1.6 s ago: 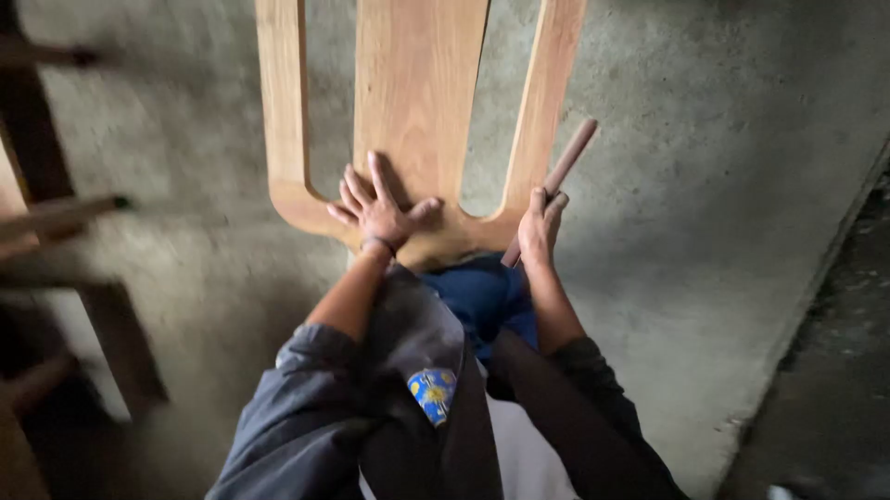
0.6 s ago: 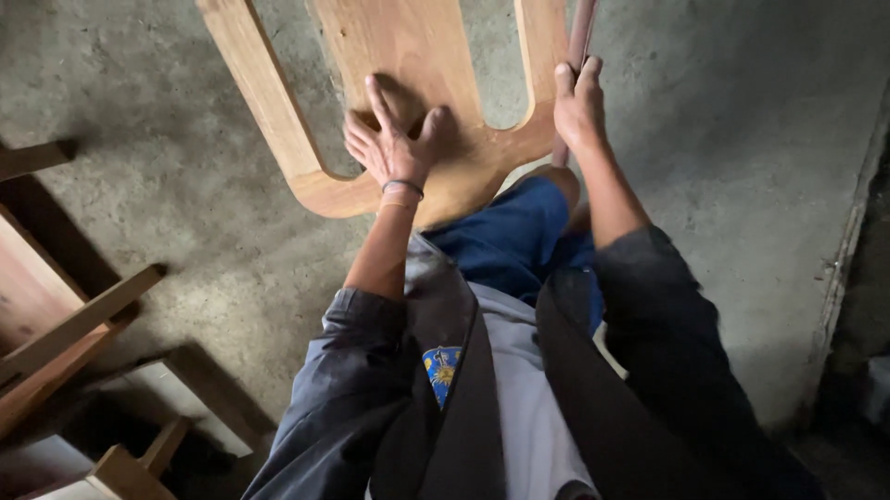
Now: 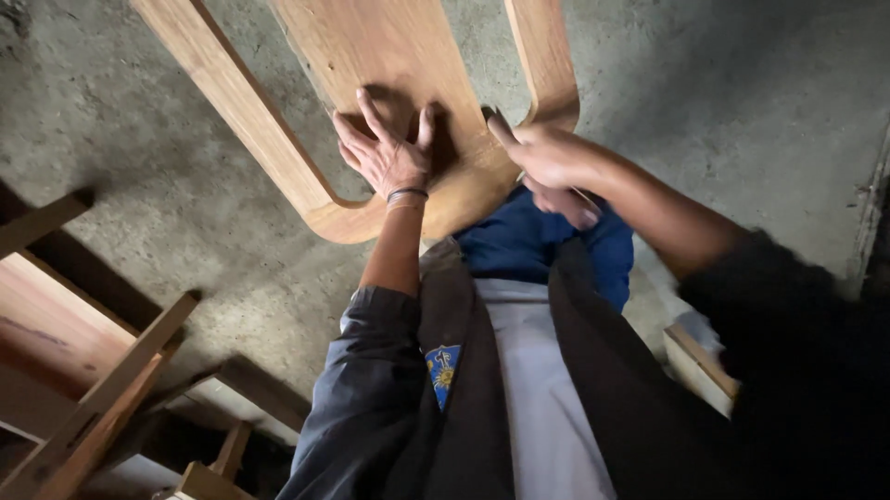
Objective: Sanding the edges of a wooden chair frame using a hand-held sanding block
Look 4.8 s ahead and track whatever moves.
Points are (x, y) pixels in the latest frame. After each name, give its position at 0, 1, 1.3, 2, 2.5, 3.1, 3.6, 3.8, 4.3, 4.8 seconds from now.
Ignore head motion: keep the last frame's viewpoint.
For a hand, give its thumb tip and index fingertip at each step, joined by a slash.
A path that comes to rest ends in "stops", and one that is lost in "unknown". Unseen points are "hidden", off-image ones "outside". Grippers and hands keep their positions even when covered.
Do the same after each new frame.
rolled reddish-brown sandpaper stick: (542, 168) (542, 158) (522, 147) (519, 138) (534, 158) (527, 145) (548, 150) (542, 151) (537, 144) (571, 142)
right hand: (493, 126)/(507, 150) (477, 115)/(526, 166) (493, 126)/(498, 142) (497, 123)/(495, 134) (501, 134)/(512, 160) (496, 129)/(500, 142) (490, 127)/(542, 165) (492, 131)/(511, 155) (508, 138)/(522, 154) (555, 135)/(527, 130)

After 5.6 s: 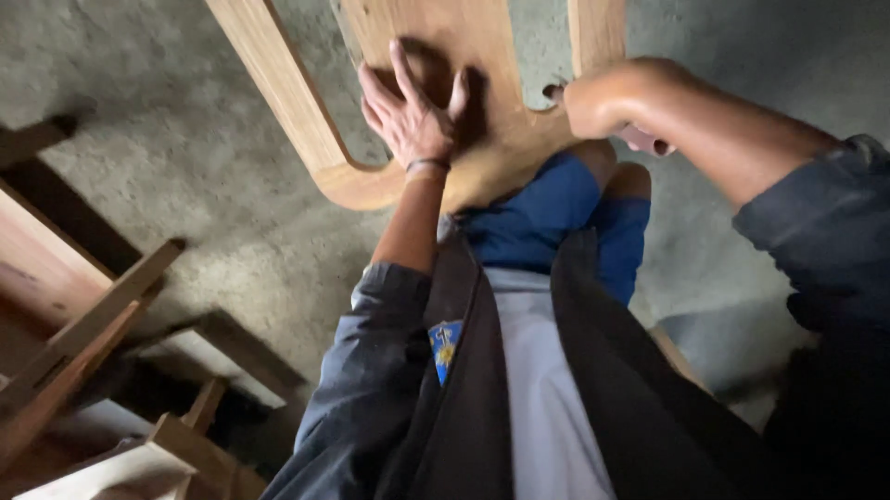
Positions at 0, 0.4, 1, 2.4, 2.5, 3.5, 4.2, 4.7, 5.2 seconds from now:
rolled reddish-brown sandpaper stick: (608, 121) (606, 124) (564, 121) (559, 123) (565, 132) (584, 115) (599, 128) (557, 128) (657, 120)
right hand: (595, 115)/(595, 125) (588, 122)/(562, 120) (564, 116)/(574, 140) (538, 117)/(548, 131) (547, 121)/(552, 141) (556, 112)/(573, 115) (523, 116)/(595, 142) (544, 123)/(531, 131) (628, 109)/(592, 83)

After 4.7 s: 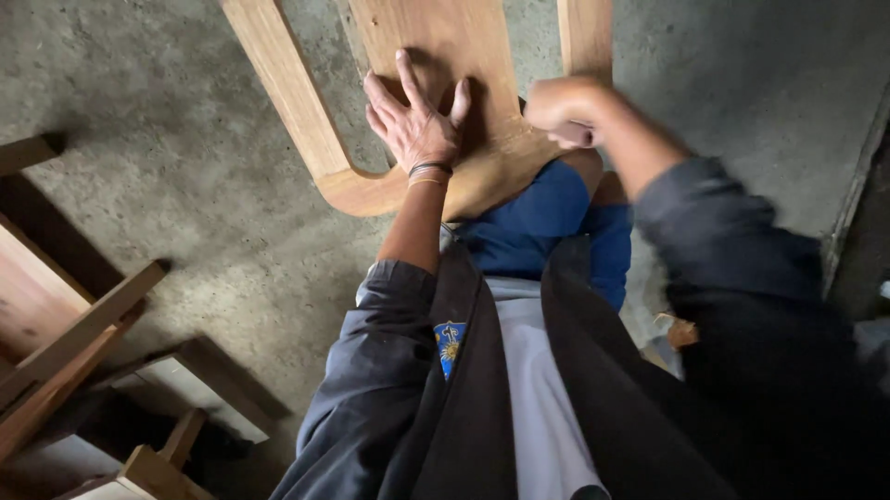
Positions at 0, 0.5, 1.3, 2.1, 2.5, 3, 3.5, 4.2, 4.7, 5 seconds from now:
rolled reddish-brown sandpaper stick: (560, 125) (658, 111) (632, 125) (591, 138) (578, 134) (561, 127) (581, 135) (579, 132) (589, 129) (611, 131)
right hand: (548, 120)/(536, 129) (632, 99)/(594, 80) (618, 132)/(597, 139) (538, 125)/(541, 139) (552, 130)/(552, 143) (527, 111)/(525, 130) (542, 112)/(556, 138) (549, 127)/(574, 151) (524, 111)/(571, 143) (576, 122)/(592, 143)

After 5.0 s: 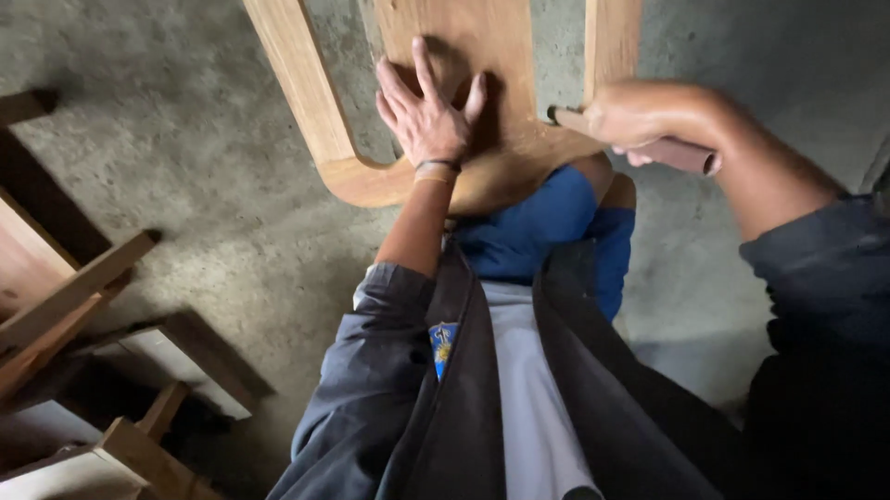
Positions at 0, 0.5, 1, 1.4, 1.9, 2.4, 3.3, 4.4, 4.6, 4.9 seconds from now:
rolled reddish-brown sandpaper stick: (633, 140) (603, 126) (587, 123) (586, 124) (612, 137) (600, 144) (581, 132) (676, 143) (627, 107) (598, 88)
left hand: (484, 80)/(414, 44) (482, 78)/(411, 43) (485, 80)/(415, 42) (486, 76)/(414, 40) (481, 76)/(411, 42) (482, 77)/(413, 44) (485, 80)/(418, 48) (563, 136)/(559, 106) (604, 147)/(592, 106) (594, 120)/(582, 104)
right hand: (597, 128)/(611, 150) (580, 118)/(591, 128) (565, 117)/(579, 129) (563, 118)/(577, 125) (585, 129)/(601, 156) (562, 119)/(577, 150) (552, 117)/(552, 134) (650, 160)/(628, 140) (581, 110)/(582, 108) (711, 168)/(767, 104)

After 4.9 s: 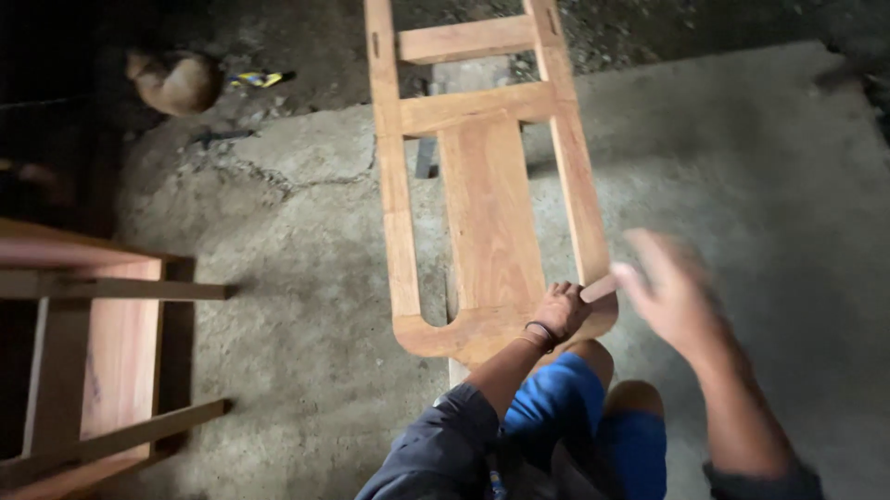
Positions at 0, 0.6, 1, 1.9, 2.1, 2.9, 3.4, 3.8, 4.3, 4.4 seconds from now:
rolled reddish-brown sandpaper stick: (592, 290) (593, 298) (571, 295) (600, 302) (586, 308) (593, 293) (583, 302) (576, 284) (570, 287) (576, 298)
left hand: (593, 311)/(583, 302) (588, 316)/(577, 292) (526, 286)/(499, 256) stops
right hand: (619, 268)/(631, 231) (574, 287)/(582, 297) (551, 286)/(560, 297) (584, 283)/(590, 307) (568, 294)/(583, 315) (563, 279)/(582, 298) (557, 288)/(569, 304) (556, 274)/(569, 294) (549, 270)/(560, 290) (549, 278)/(562, 300)

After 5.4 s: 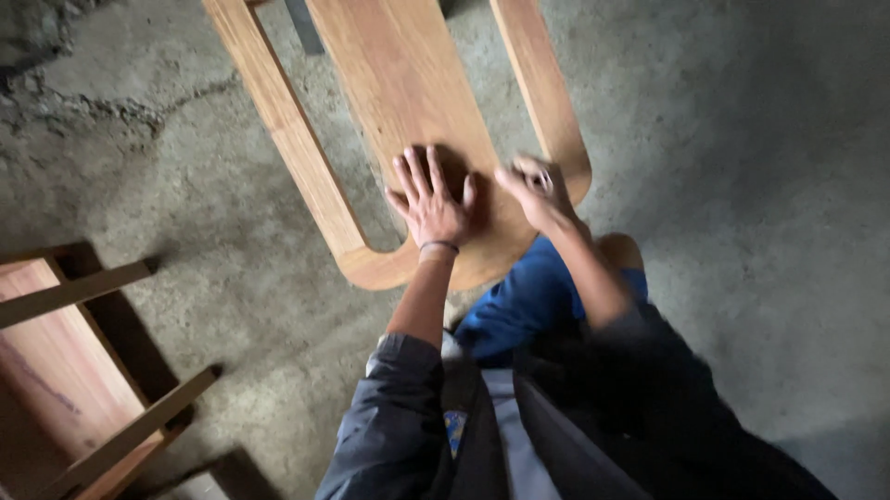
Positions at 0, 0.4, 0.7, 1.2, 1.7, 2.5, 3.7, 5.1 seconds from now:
rolled reddish-brown sandpaper stick: (535, 181) (540, 179) (528, 164) (545, 198) (543, 191) (540, 175) (555, 169) (577, 183)
right hand: (497, 171)/(518, 190) (508, 172)/(528, 191) (498, 166)/(521, 180) (505, 204)/(541, 209) (506, 197)/(536, 200) (511, 184)/(523, 190) (524, 165)/(553, 177) (536, 186)/(583, 192)

